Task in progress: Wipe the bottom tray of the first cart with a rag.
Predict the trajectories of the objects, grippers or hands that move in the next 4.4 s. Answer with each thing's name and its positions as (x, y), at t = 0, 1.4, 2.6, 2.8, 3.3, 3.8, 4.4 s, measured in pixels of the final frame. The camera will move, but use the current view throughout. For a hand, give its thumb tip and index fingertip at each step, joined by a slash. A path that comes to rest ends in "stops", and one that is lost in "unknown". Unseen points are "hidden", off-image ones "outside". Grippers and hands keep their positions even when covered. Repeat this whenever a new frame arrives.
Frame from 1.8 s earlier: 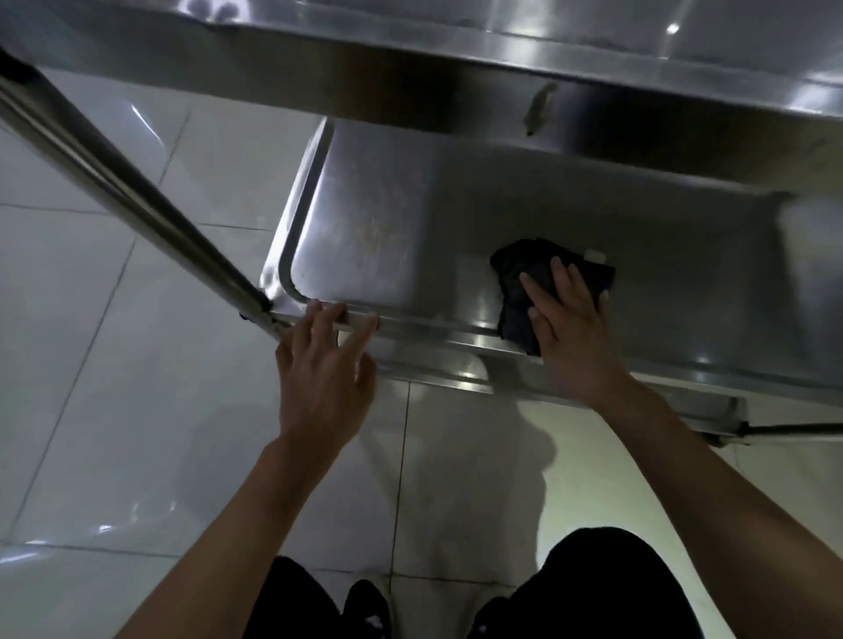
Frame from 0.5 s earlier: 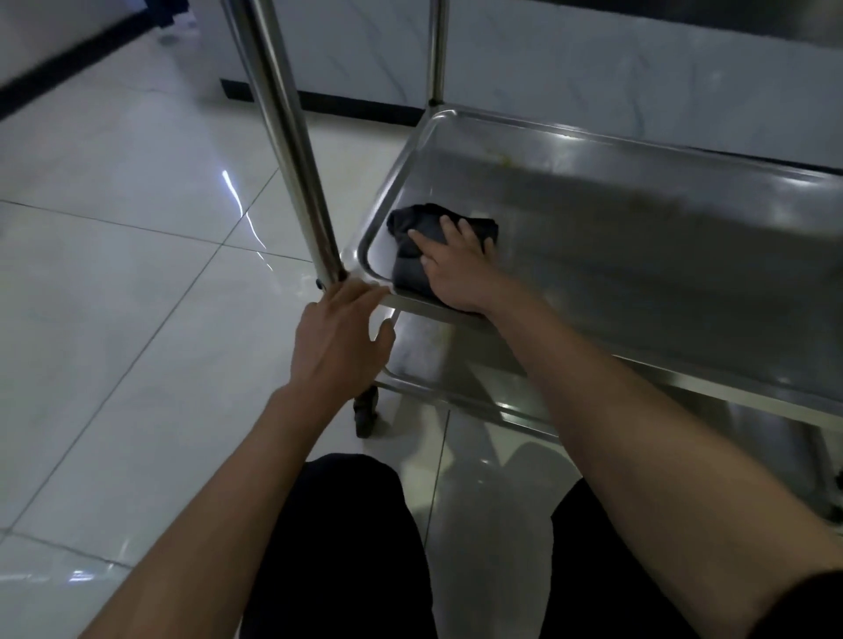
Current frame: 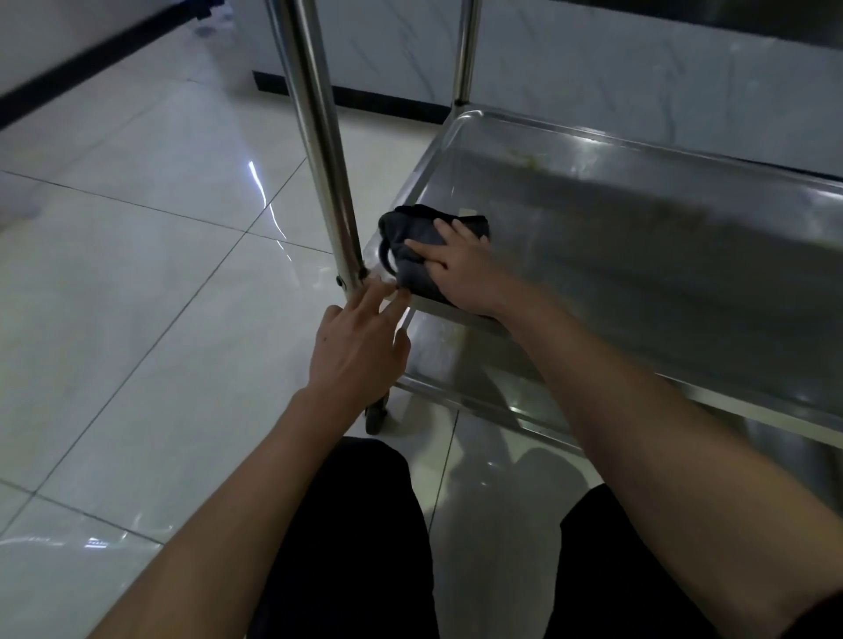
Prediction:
dark gray rag: (428, 248) (554, 279) (576, 253) (502, 229) (442, 211) (643, 256) (710, 274)
left hand: (399, 332)/(402, 296) (479, 338)/(483, 310) (444, 278)/(438, 283) (445, 283)/(434, 284) (455, 287)/(443, 277) (582, 305)/(574, 298) (552, 296)/(539, 291)
right hand: (428, 256)/(407, 239) (550, 293)/(532, 268) (570, 260)/(554, 237) (495, 232)/(478, 213) (436, 212)/(423, 195) (639, 261)/(625, 238) (701, 278)/(690, 253)

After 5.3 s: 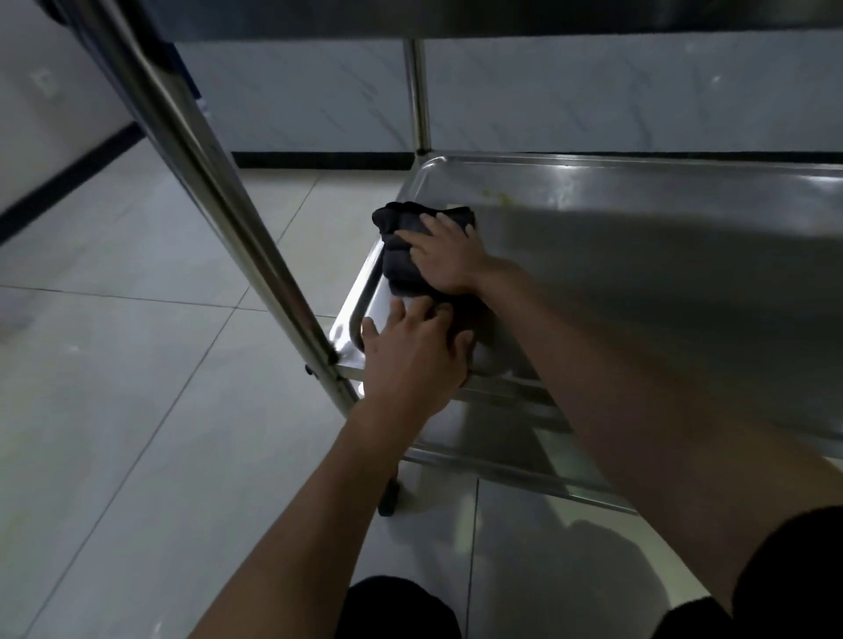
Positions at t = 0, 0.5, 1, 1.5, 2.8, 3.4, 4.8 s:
dark gray rag: (420, 245) (615, 255) (744, 325) (755, 365) outside outside outside
left hand: (464, 329)/(449, 321) (465, 331)/(451, 337) (693, 434)/(658, 383) (697, 436)/(656, 381) outside outside outside
right hand: (414, 246)/(398, 231) (615, 259)/(598, 237) (742, 333)/(716, 299) (764, 388)/(719, 346) outside outside outside

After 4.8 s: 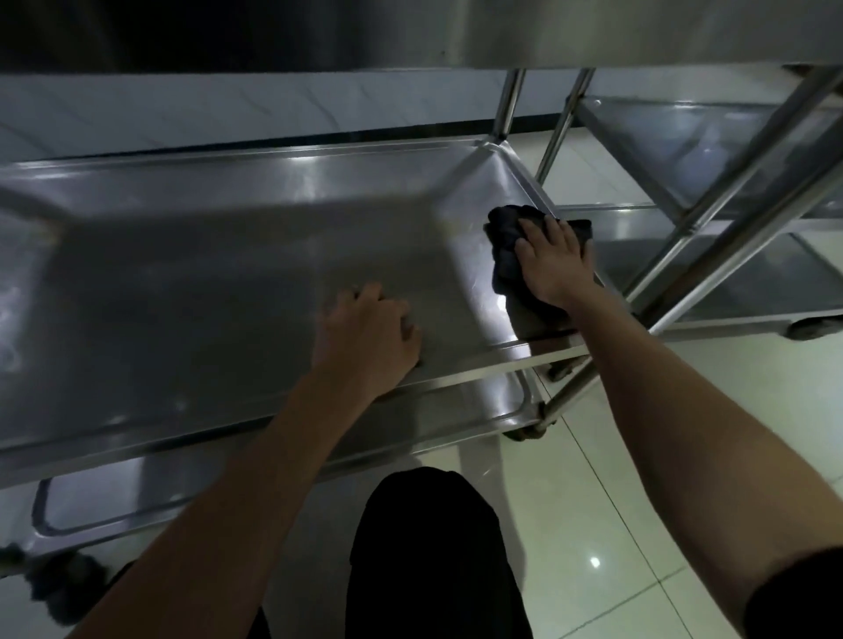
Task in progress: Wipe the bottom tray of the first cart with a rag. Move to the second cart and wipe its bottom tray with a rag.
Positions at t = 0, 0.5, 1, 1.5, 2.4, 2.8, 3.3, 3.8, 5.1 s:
dark gray rag: (532, 249) (438, 238) (199, 264) (340, 235) (537, 271) (521, 310) (384, 337) (347, 383) hidden
left hand: (412, 322)/(400, 321) (351, 321)/(338, 311) (220, 351)/(222, 335) (319, 317)/(316, 307) (399, 334)/(360, 301) (399, 349)/(357, 319) (306, 417)/(293, 365) (254, 415)/(247, 404) unknown
right hand: (523, 243)/(524, 226) (422, 235)/(421, 213) (179, 266)/(172, 245) (329, 231)/(324, 211) (528, 269)/(531, 252) (512, 313)/(513, 290) (364, 346)/(375, 310) (348, 407)/(343, 375) unknown

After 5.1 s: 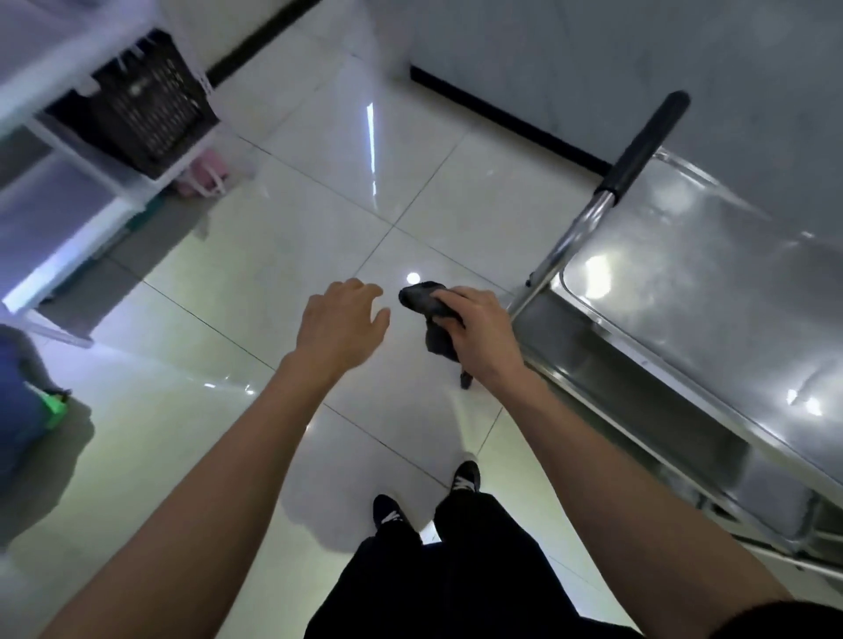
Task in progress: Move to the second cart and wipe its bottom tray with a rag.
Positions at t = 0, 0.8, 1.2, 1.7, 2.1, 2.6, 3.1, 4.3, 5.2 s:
dark gray rag: (436, 314) (462, 129) (481, 58) (544, 20) outside (700, 2) (790, 63) outside outside
left hand: (385, 305)/(376, 286) (420, 114)/(411, 109) (431, 30)/(428, 29) outside outside outside (790, 28)/(799, 37) outside outside
right hand: (443, 317)/(434, 302) (471, 130)/(459, 120) (487, 61)/(481, 55) (548, 21)/(548, 13) outside (704, 3)/(705, 1) (792, 62)/(801, 64) outside outside

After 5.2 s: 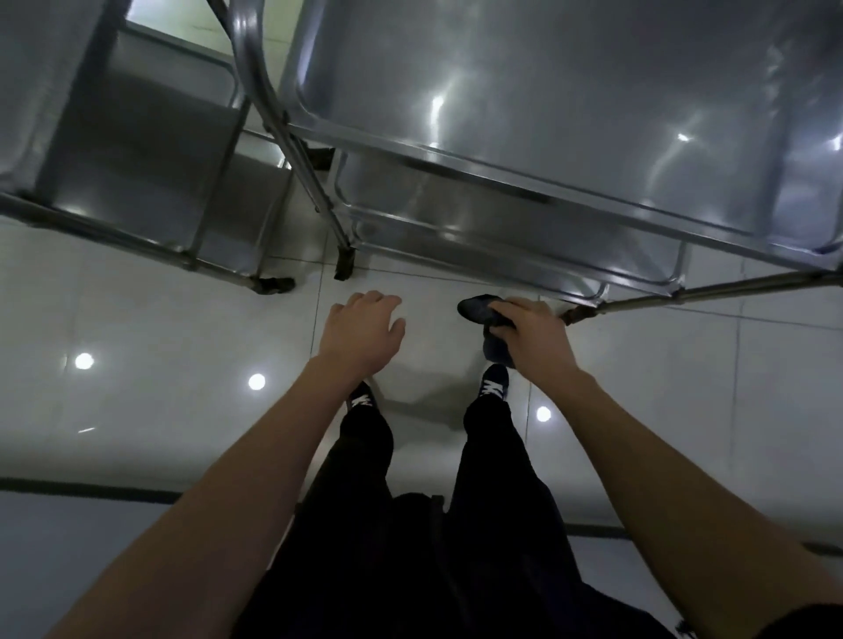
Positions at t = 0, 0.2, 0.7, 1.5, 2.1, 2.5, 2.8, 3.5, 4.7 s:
dark gray rag: (491, 324) (463, 309) (482, 223) (475, 210) (466, 205) (406, 187) (366, 176) (437, 202) (454, 178)
left hand: (400, 317)/(395, 296) (383, 303)/(380, 283) (398, 249)/(399, 233) (402, 236)/(402, 223) (364, 222)/(362, 213) (361, 234)/(361, 214) (352, 234)/(353, 214) (391, 235)/(391, 225) (386, 218)/(378, 212)
right hand: (499, 327)/(489, 310) (471, 312)/(463, 294) (485, 224)/(486, 208) (473, 209)/(470, 191) (458, 208)/(460, 187) (395, 194)/(391, 172) (356, 183)/(348, 160) (431, 208)/(422, 189) (442, 182)/(439, 162)

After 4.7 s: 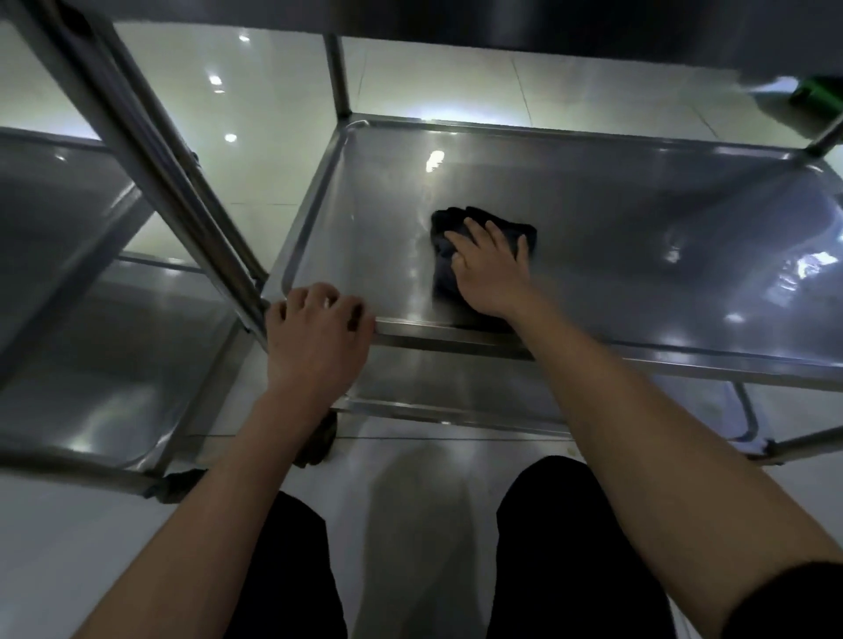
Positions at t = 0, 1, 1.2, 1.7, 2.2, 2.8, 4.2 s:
dark gray rag: (477, 250) (505, 242) (595, 258) (612, 299) (589, 292) (589, 290) (769, 303)
left hand: (364, 315)/(351, 312) (421, 321)/(406, 316) (550, 354)/(528, 332) (554, 353)/(532, 329) (546, 342)/(525, 318) (552, 343)/(524, 325) (722, 322)/(708, 316)
right hand: (458, 255)/(448, 233) (493, 242)/(481, 224) (584, 257)/(573, 237) (603, 304)/(584, 278) (578, 292)/(567, 268) (582, 293)/(572, 265) (763, 304)/(736, 277)

